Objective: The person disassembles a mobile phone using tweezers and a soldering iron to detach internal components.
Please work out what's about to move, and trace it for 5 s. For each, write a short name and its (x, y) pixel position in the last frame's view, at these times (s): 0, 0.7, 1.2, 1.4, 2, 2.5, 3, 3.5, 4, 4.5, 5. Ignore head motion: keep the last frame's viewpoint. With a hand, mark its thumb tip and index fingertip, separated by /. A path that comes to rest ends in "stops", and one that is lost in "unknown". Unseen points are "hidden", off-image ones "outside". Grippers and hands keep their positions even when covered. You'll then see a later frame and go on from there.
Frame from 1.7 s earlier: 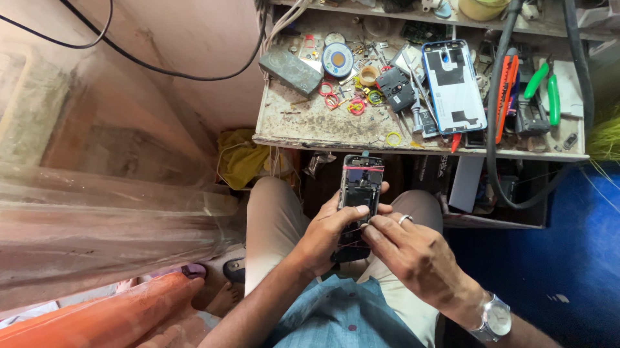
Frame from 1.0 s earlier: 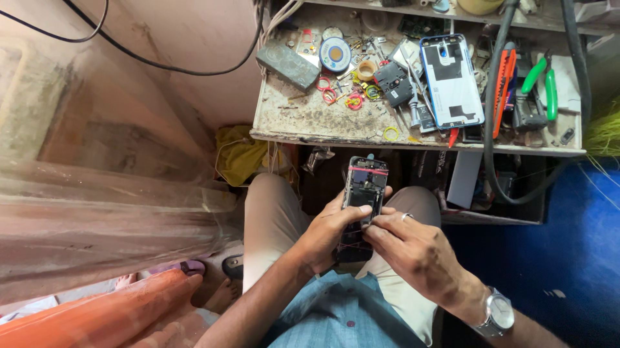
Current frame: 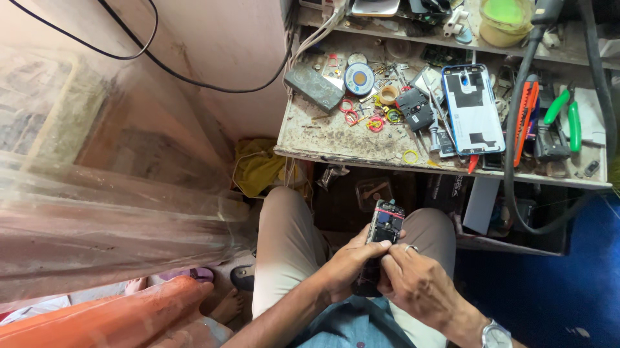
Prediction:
opened smartphone: (382, 240) (384, 236) (390, 231) (389, 232) (393, 233) (388, 233) (392, 233) (393, 236) (396, 238) (342, 218) (350, 244)
red rubber band: (367, 281) (373, 274) (376, 269) (379, 267) (380, 273) (384, 270) (383, 273) (385, 277) (388, 290) hidden hidden
red rubber band: (390, 213) (392, 204) (400, 201) (396, 198) (402, 203) (393, 201) (397, 199) (401, 205) (398, 201) (326, 179) (350, 202)
left hand: (385, 242)/(397, 228) (387, 237)/(399, 221) (396, 232)/(407, 218) (395, 231)/(404, 214) (400, 239)/(404, 218) (394, 238)/(402, 215) (397, 243)/(403, 216) (399, 245)/(406, 218) (400, 244)/(404, 216) (351, 225)/(351, 184) (354, 239)/(365, 212)
right hand: (386, 277)/(388, 265) (389, 267)/(393, 247) (392, 265)/(395, 252) (388, 279)/(390, 263) (386, 285)/(393, 276) (386, 284)/(399, 279) (389, 282)/(393, 272) (391, 281)/(400, 277) (385, 306)/(401, 301) (384, 337)/(397, 330) (385, 152)/(390, 149)

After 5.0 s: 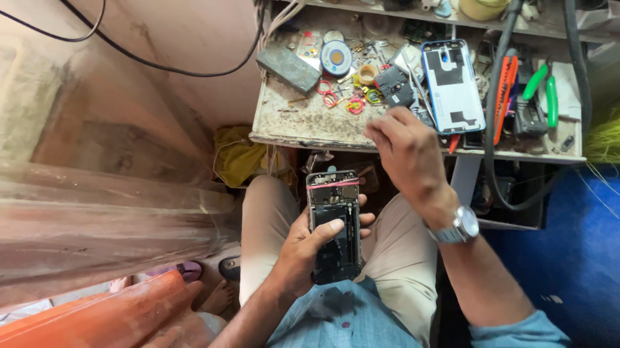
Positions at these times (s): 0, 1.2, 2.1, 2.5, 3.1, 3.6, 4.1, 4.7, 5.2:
opened smartphone: (334, 226) (331, 236) (338, 241) (343, 230) (341, 255) (329, 251) (329, 242) (337, 236) (353, 221)
red rubber band: (332, 184) (325, 194) (342, 210) (347, 210) (371, 209) (457, 106) (452, 99) stops
left hand: (337, 221)/(349, 193) (332, 214)/(340, 199) (346, 221)/(348, 221) (351, 227)/(349, 223) (355, 235)/(362, 230) (332, 225)/(348, 223) (324, 221)/(337, 209) (334, 227)/(337, 210) (306, 201)/(324, 174)
right hand: (367, 130)/(372, 126) (341, 202)/(342, 188) (351, 217)/(358, 210) (351, 220)/(353, 206) (381, 199)/(370, 195) (467, 98)/(469, 95) (400, 156)/(403, 150) (372, 221)/(375, 195) (369, 248)/(375, 233)

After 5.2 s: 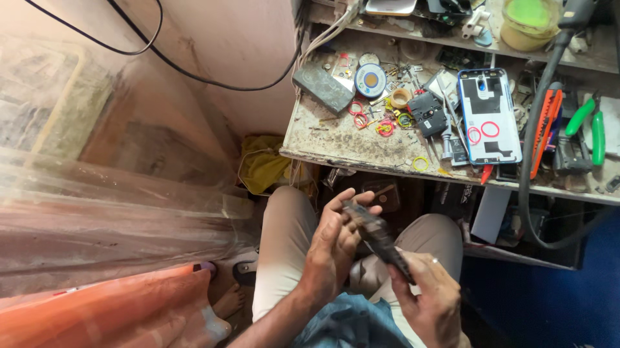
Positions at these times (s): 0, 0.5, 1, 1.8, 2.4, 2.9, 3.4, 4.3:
opened smartphone: (378, 240) (387, 234) (386, 232) (390, 217) (366, 209) (402, 166) (389, 158) (376, 149)
left hand: (334, 216)/(353, 190) (364, 232)/(358, 199) (365, 244)/(375, 239) (412, 261)/(354, 190) (373, 247)/(350, 175) (381, 204)/(404, 125) (367, 180)/(395, 113) (370, 190)/(380, 111)
right hand: (391, 268)/(399, 254) (394, 262)/(393, 247) (404, 259)/(391, 244) (393, 263)/(386, 245) (361, 285)/(363, 243) (425, 266)/(435, 228) (431, 261)/(440, 223) (563, 160)/(578, 156)

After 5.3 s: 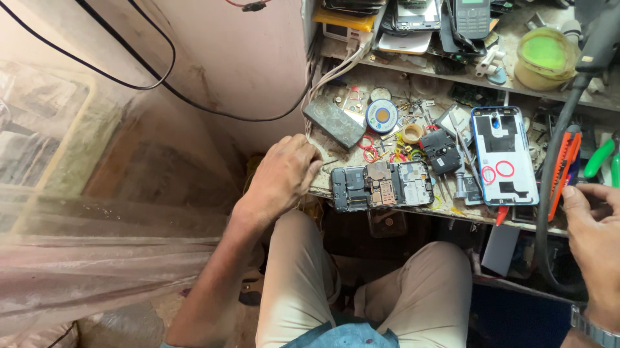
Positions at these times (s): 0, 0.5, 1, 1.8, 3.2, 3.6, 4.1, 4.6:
tiny thin phone part: (329, 161) (331, 158) (332, 155) (334, 153) (422, 215) (412, 213) (419, 217) (420, 224)
left hand: (321, 163)/(316, 158) (325, 163)/(320, 159) (326, 155)/(321, 158) (324, 145)/(322, 151) (394, 216)/(395, 201) (382, 209)/(388, 214) (388, 215)/(393, 217) (376, 221)/(378, 218)
right hand: (569, 189)/(579, 189) (573, 183)/(575, 189) (567, 176)/(574, 181) (568, 176)/(556, 177) (425, 221)/(423, 212) (416, 226)/(412, 213) (421, 223)/(413, 219) (527, 196)/(526, 196)

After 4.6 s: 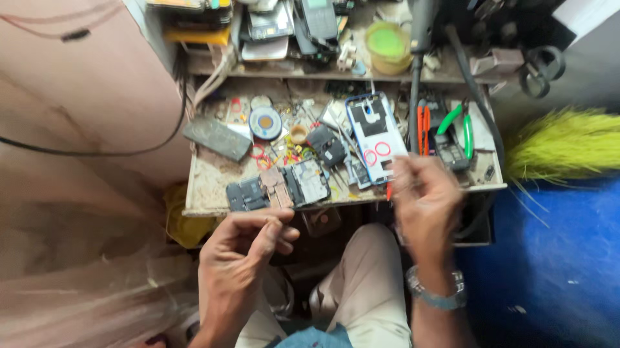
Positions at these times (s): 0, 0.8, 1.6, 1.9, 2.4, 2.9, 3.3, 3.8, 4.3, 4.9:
tiny thin phone part: (287, 221) (249, 222) (244, 213) (240, 206) (264, 169) (269, 162) (252, 159) (235, 156) (238, 159) (238, 160)
blue and red glue tube: hidden hidden (434, 132) (463, 106) (320, 185) (316, 195) (335, 192) (326, 160) (318, 158) (320, 159)
left hand: (272, 227)/(275, 223) (239, 233)/(242, 224) (237, 220)/(242, 216) (238, 214)/(240, 210) (262, 175)/(258, 170) (269, 169)/(261, 162) (224, 158)/(216, 152) (231, 162)/(230, 160) (236, 166)/(233, 163) (235, 166)/(231, 163)
right hand: (398, 166)/(400, 166) (422, 135)/(430, 133) (431, 126)/(440, 129) (464, 110)/(461, 107) (334, 191)/(335, 169) (326, 208)/(331, 187) (336, 204)/(342, 184) (326, 163)/(328, 141) (318, 162)/(319, 139) (320, 161)/(321, 138)

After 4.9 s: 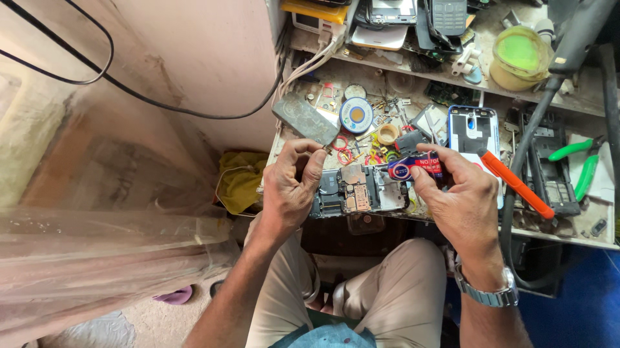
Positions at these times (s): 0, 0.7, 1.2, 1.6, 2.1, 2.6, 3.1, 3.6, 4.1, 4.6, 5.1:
tiny thin phone part: (326, 148) (318, 143) (299, 169) (289, 206) (296, 222) (294, 219) (295, 223) (294, 223) (289, 232) (291, 231) (309, 235)
blue and red glue tube: (414, 168) (443, 171) (375, 225) (367, 252) (372, 256) stops
left hand: (322, 154)/(317, 149) (313, 151)/(310, 145) (294, 176)/(288, 169) (281, 213)/(273, 206) (289, 225)/(279, 219) (289, 221)/(277, 218) (291, 225)/(279, 222) (290, 225)/(278, 222) (285, 232)/(274, 232) (287, 231)/(276, 232) (306, 236)/(299, 235)
right hand: (412, 171)/(421, 146) (449, 178)/(449, 162) (382, 234)/(379, 205) (376, 263)/(372, 230) (381, 269)/(376, 235) (382, 266)/(377, 234) (380, 264)/(374, 233) (379, 263)/(373, 232) stops

